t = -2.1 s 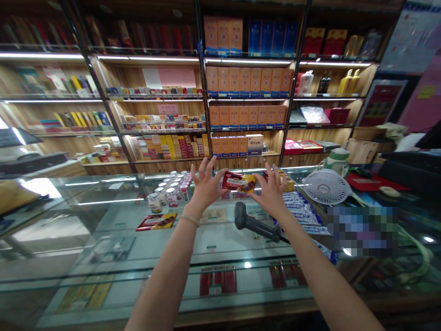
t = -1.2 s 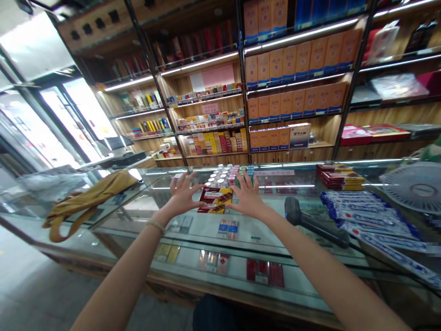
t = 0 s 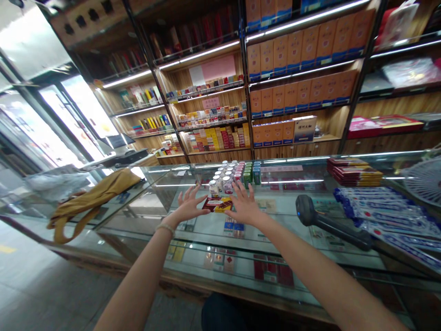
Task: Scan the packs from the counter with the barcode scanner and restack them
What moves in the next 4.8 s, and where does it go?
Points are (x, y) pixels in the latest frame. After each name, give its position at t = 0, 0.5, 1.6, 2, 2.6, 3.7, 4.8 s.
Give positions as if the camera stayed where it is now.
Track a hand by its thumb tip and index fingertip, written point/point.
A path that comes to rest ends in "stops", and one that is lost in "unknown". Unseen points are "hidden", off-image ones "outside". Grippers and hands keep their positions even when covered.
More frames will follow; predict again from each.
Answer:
long blue and white candy pack: (408, 253) (408, 253) (408, 253) (408, 253) (408, 253) (411, 234) (320, 179)
left hand: (209, 211)/(208, 197) (212, 209)/(203, 185) (276, 193)/(271, 175) (308, 194)/(305, 176) (357, 217)/(361, 200) (378, 223)/(380, 219) (304, 178)/(300, 178)
right hand: (224, 212)/(230, 197) (228, 213)/(232, 190) (317, 204)/(315, 181) (377, 205)/(370, 184) outside/(438, 232) outside (344, 179)/(341, 183)

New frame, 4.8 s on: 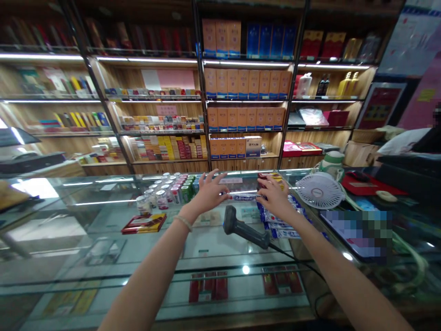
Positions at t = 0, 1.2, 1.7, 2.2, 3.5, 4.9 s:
long blue and white candy pack: (243, 196) (233, 192) (231, 191) (231, 189) (226, 191) (218, 190)
dark gray barcode scanner: (243, 229) (243, 229) (243, 229) (243, 229) (243, 229) (244, 211)
left hand: (229, 196)/(228, 195) (222, 195)/(221, 195) (221, 190)/(221, 196) (225, 197)/(224, 183) (216, 196)/(216, 190) (211, 195)/(210, 189)
right hand: (258, 196)/(257, 199) (242, 196)/(243, 191) (243, 192)/(244, 192) (244, 191)/(245, 193) (240, 200)/(239, 185) (241, 221)/(245, 211)

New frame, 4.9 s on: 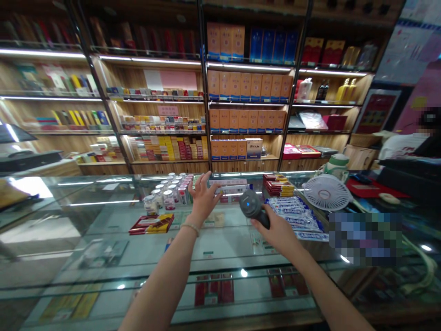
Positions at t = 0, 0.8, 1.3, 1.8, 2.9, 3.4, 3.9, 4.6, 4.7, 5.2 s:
long blue and white candy pack: (233, 188) (231, 189) (232, 189) (233, 189) (245, 185) (226, 188) (188, 225) (173, 239) (173, 240) (175, 234)
dark gray barcode scanner: (256, 211) (251, 214) (249, 218) (256, 227) stops
left hand: (220, 195)/(219, 189) (219, 194)/(218, 188) (220, 195)/(218, 189) (220, 195)/(219, 188) (230, 188)/(228, 193) (203, 206)/(204, 209) (173, 251)/(175, 258) (159, 260)/(159, 267) (159, 261)/(158, 268) (163, 252)/(157, 235)
right hand: (253, 220)/(256, 211) (249, 221)/(254, 213) (245, 224)/(252, 217) (248, 214)/(252, 201) (262, 178)/(263, 182) (242, 173)/(242, 175) (197, 199)/(197, 199) (183, 217)/(183, 214) (182, 217)/(183, 214) (180, 214)/(179, 201)

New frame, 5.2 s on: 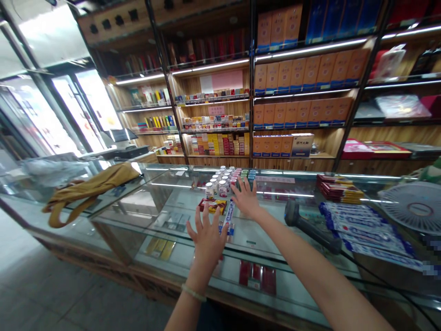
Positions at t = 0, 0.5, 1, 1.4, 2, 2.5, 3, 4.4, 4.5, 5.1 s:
long blue and white candy pack: (387, 258) (387, 258) (387, 258) (387, 258) (387, 258) (387, 258) (387, 258) (302, 185) stops
left hand: (224, 224)/(219, 211) (231, 217)/(227, 204) (264, 210)/(259, 197) (294, 209)/(290, 195) (330, 207)/(330, 193) (337, 206)/(338, 199) (336, 208)/(336, 208) (276, 186)/(276, 186) stops
right hand: (233, 197)/(231, 187) (239, 196)/(238, 183) (277, 199)/(275, 186) (324, 204)/(322, 192) (380, 214)/(375, 201) (385, 218)/(380, 206) (381, 218)/(379, 215) (308, 187)/(307, 188) (308, 188)/(307, 188) (305, 190)/(303, 187)

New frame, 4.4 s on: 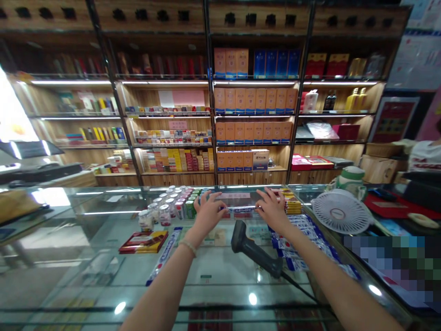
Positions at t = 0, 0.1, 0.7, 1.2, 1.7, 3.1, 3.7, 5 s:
long blue and white candy pack: (243, 210) (242, 210) (240, 211) (240, 211) (241, 210) (236, 211) (236, 212) (227, 203)
dark gray barcode scanner: (254, 251) (254, 251) (254, 251) (254, 251) (254, 251) (254, 251) (247, 244) (261, 226)
left hand: (226, 210)/(226, 210) (226, 210)/(226, 210) (228, 211)/(227, 211) (227, 207)/(228, 209) (230, 212)/(228, 206) (225, 208)/(224, 210) (223, 207)/(223, 209) (217, 203)/(216, 204)
right hand: (257, 207)/(257, 208) (257, 208)/(256, 208) (253, 211)/(251, 208) (253, 209)/(252, 208) (254, 211)/(256, 213) (251, 216)/(248, 204) (243, 252)/(251, 231) (259, 237)/(261, 230)

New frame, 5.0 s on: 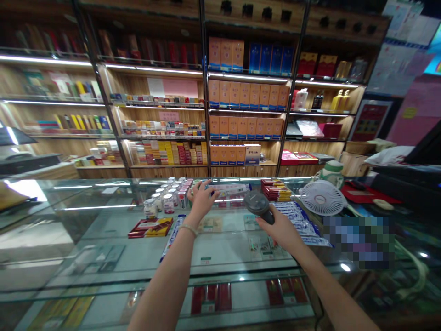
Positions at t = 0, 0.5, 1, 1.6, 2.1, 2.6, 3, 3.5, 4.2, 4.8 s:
long blue and white candy pack: (231, 190) (232, 191) (233, 192) (232, 193) (234, 196) (236, 196) (238, 193) (239, 191) (241, 190) (213, 197)
dark gray barcode scanner: (260, 208) (246, 219) (247, 228) stops
left hand: (218, 192)/(217, 193) (217, 192)/(217, 194) (218, 193)/(217, 195) (217, 194)/(216, 196) (220, 195)/(219, 197) (221, 193)/(221, 199) (228, 198)/(223, 191) (224, 194)/(221, 194) (224, 194)/(222, 195) (195, 207)/(194, 212)
right hand: (258, 218)/(259, 213) (242, 226)/(248, 217) (234, 231)/(242, 220) (247, 197)/(244, 190) (248, 199)/(247, 192) (251, 194)/(250, 193) (255, 191)/(254, 192) (253, 191)/(255, 186) (259, 186)/(259, 189) (232, 184)/(231, 184)

